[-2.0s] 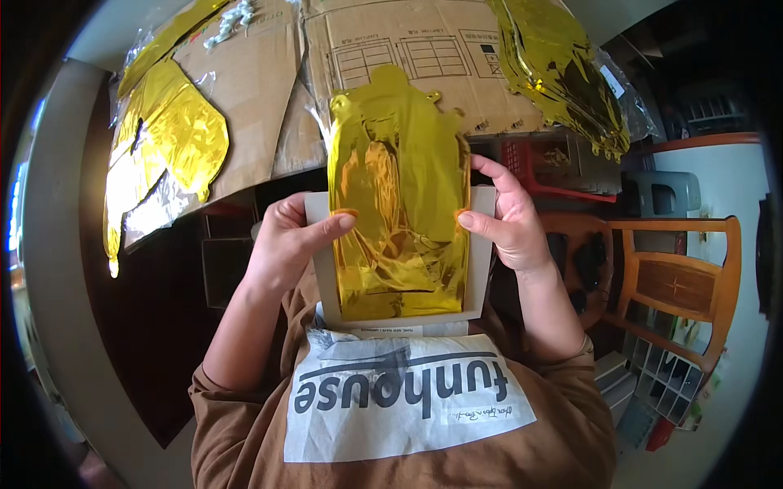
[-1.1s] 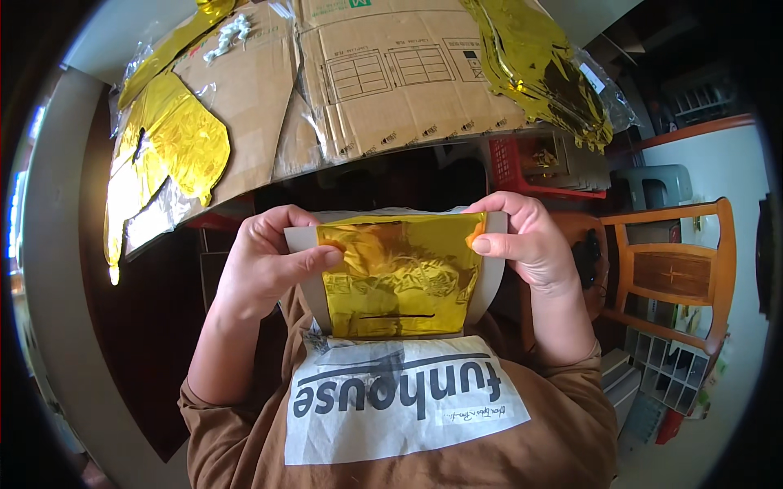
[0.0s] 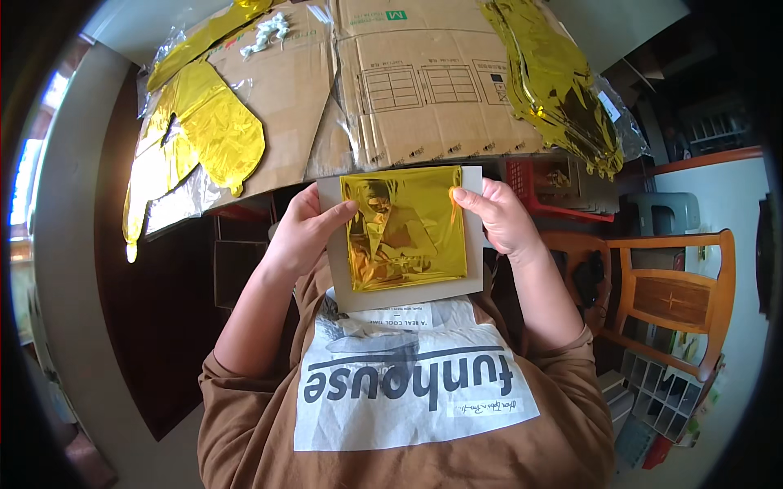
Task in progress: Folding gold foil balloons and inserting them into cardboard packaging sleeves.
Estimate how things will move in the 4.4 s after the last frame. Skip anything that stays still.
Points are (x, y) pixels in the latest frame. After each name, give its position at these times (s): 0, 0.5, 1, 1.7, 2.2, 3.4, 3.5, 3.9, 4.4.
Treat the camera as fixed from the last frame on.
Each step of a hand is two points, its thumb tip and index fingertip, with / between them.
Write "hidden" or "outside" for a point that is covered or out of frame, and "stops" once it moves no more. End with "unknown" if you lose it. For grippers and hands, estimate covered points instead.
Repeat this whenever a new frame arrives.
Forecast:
gold foil balloon: (405, 229) (408, 212) (407, 200) (411, 200) (411, 197) (413, 165) (413, 161) (415, 120) (418, 106)
white cardboard backing card: (403, 238) (405, 224) (405, 213) (407, 213) (408, 210) (413, 177) (413, 175) (418, 133) (419, 118)
left hand: (354, 202)/(360, 188) (360, 204)/(361, 168) (355, 180)/(360, 170) (359, 180)/(363, 170) (360, 176)/(364, 167) (362, 140)/(366, 126) (362, 138)/(366, 124) (365, 94)/(353, 79) (409, 102)/(388, 53)
right hand: (457, 193)/(442, 188) (456, 176)/(441, 162) (456, 163)/(438, 155) (461, 159)/(451, 160) (461, 161)/(449, 153) (465, 136)/(454, 116) (466, 134)/(454, 116) (456, 99)/(447, 93) (454, 91)/(446, 84)

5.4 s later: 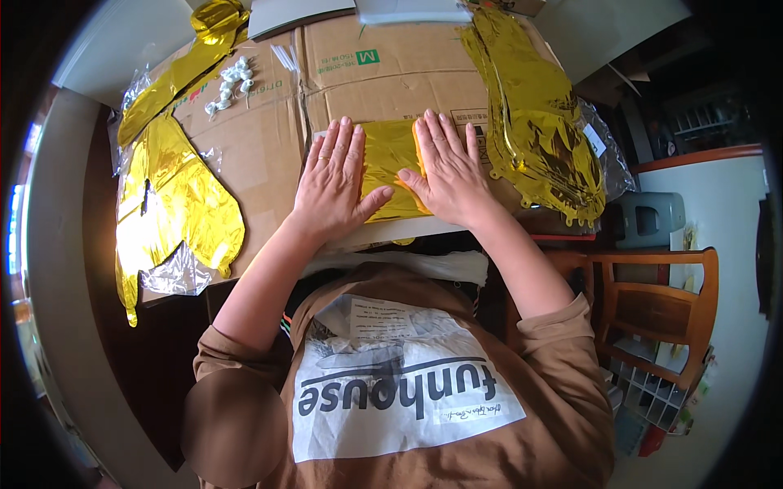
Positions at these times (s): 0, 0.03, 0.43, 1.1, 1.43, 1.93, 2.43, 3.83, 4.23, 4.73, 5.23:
gold foil balloon: (391, 170) (392, 171) (394, 170) (383, 172) (388, 168) (390, 168) (394, 170) (398, 168) (393, 169) (400, 191) (398, 188)
white cardboard backing card: (394, 182) (395, 183) (390, 181) (390, 181) (390, 181) (390, 181) (390, 181) (562, 107) (399, 106) (392, 183) (391, 184)
left hand: (388, 190)/(358, 130) (388, 191)/(358, 129) (392, 192)/(357, 128) (358, 154)/(335, 111) (401, 183)/(366, 124) (406, 175)/(367, 114) (407, 181)/(371, 125) (412, 180)/(374, 123) (407, 182)/(372, 124) (414, 206)/(370, 149) (406, 194)/(374, 141)

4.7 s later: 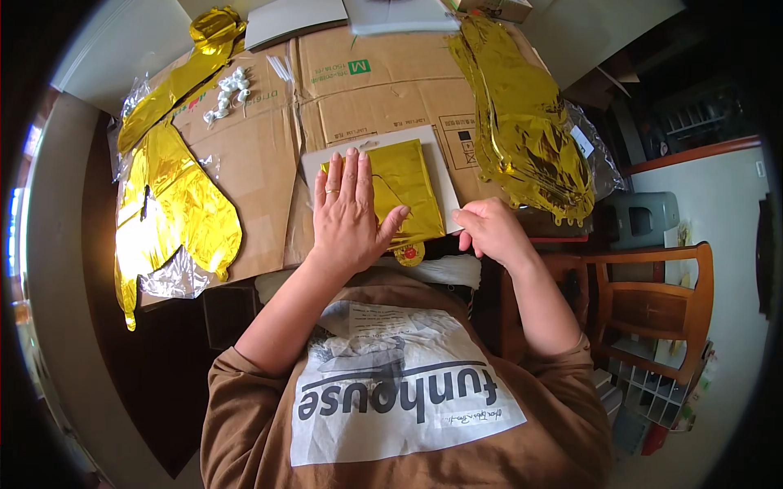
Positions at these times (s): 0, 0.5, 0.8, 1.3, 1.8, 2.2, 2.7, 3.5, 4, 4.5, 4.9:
gold foil balloon: (391, 196) (389, 193) (384, 193) (385, 196) (383, 196) (380, 194) (385, 184) (383, 190) (384, 182) stops
small white ribbon bundle: (243, 95) (243, 95) (243, 95) (243, 95) (243, 95) (243, 95) (243, 95) (245, 87) (426, 183) stops
left hand: (405, 210)/(362, 155) (397, 198)/(366, 148) (376, 199)/(353, 151) (370, 207)/(349, 154) (354, 200)/(360, 178) (344, 200)/(348, 182) (362, 208)/(361, 185) (371, 209)/(368, 183) (362, 214)/(358, 187) (351, 244)/(359, 210) (350, 228)/(360, 208)
right hand: (454, 213)/(459, 235) (432, 158)/(434, 145) (407, 178)/(407, 141) (409, 179)/(404, 147) (412, 177)/(403, 146) (416, 177)/(404, 146) (424, 166)/(408, 136) (261, 99)/(262, 95) (437, 180)/(436, 180) stops

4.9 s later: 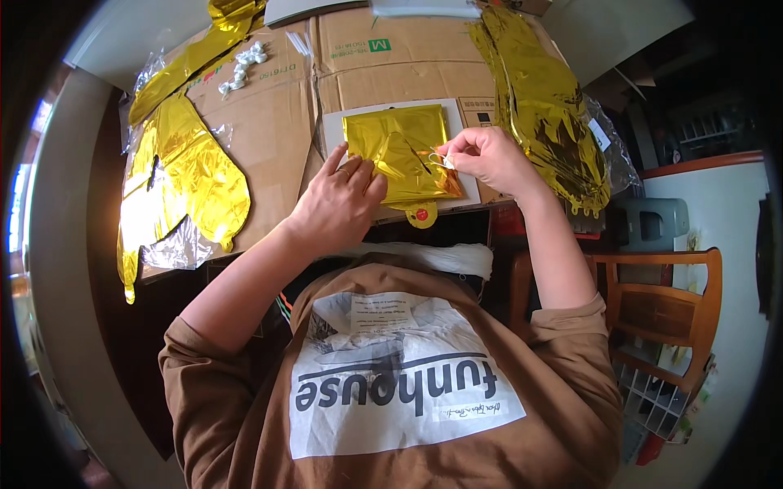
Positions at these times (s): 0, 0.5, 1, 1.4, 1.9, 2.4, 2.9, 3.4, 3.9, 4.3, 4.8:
gold foil balloon: (400, 156) (400, 147) (401, 144) (403, 145) (401, 137) (401, 131) (399, 134) (396, 147) (397, 166) stops
small white ribbon bundle: (445, 161) (462, 180) hidden hidden hidden hidden hidden hidden hidden hidden hidden
left hand: (363, 203)/(374, 182) (360, 173)/(368, 156) (354, 166)/(365, 147) (354, 164)/(364, 148) (353, 160)/(362, 143) (353, 154)/(360, 137) (353, 159)/(363, 146) (360, 199)/(363, 156) (384, 209)/(370, 122) (376, 208)/(362, 108) (400, 191)/(380, 113)
right hand: (451, 157)/(451, 161) (465, 181)/(467, 177) (437, 182)/(430, 165) (437, 219)/(426, 195) (425, 173)/(424, 159) (405, 183)/(398, 161) (406, 194)/(399, 163) (404, 131)/(411, 92) (413, 155)/(416, 109) (417, 170)/(430, 115) (418, 168)/(435, 113)

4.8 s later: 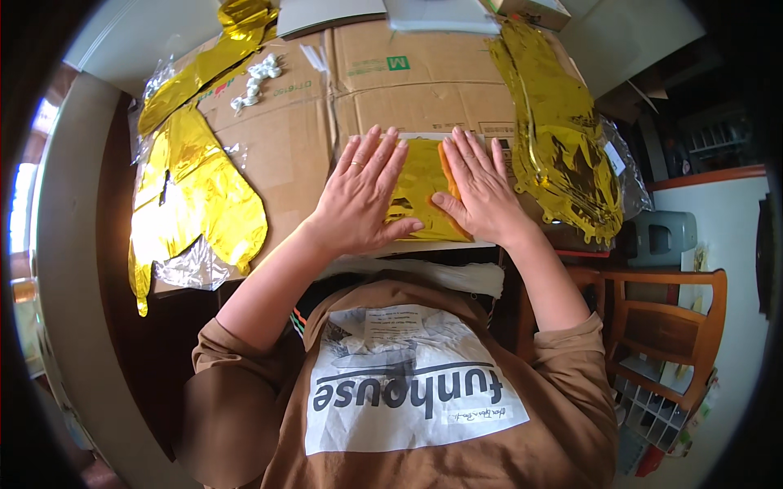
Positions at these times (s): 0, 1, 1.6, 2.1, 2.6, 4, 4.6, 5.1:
gold foil balloon: (418, 189) (416, 196) (418, 188) (420, 181) (418, 178) (441, 264) (458, 223) (455, 223)
white cardboard backing card: (418, 191) (418, 191) (418, 191) (418, 191) (418, 191) (435, 261) (452, 220) (446, 223)
clear plastic bag: hidden (432, 3) (432, 3) (425, 11) (417, 79) (407, 151) (428, 143) (450, 122)
right hand: (435, 196)/(453, 138) (431, 207)/(447, 149) (458, 66)/(458, 61) (441, 7)/(451, 12) (419, 40)/(426, 41) (483, 290)/(472, 281) (483, 260)/(477, 253) (488, 256)/(479, 249)

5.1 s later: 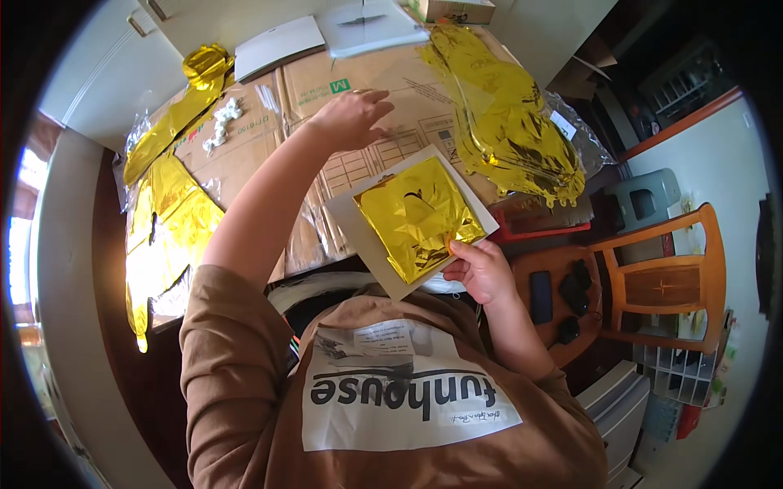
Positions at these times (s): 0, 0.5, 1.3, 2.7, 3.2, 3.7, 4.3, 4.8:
gold foil balloon: (418, 218) (417, 225) (426, 200) (405, 225) (379, 237) (402, 297) (388, 272) (378, 204)
white cardboard backing card: (412, 221) (408, 229) (418, 205) (402, 227) (374, 240) (389, 299) (374, 272) (373, 214)
clear plastic bag: (398, 128) (397, 125) (383, 131) (393, 194) (368, 224) (380, 287) (358, 257) (360, 202)
left hand: (379, 130)/(388, 108) (390, 126)/(389, 116) (374, 126)/(375, 124) (343, 213)/(348, 186) (335, 270)/(343, 239) (348, 345)/(363, 324) (331, 344)/(285, 268) (345, 280)/(302, 227)
right hand: (456, 242)/(447, 238) (460, 240)/(448, 240) (463, 222)/(452, 220) (432, 258)/(421, 255) (422, 269)/(407, 269) (456, 280)/(443, 258) (445, 308)/(430, 271) (436, 247)/(442, 208)

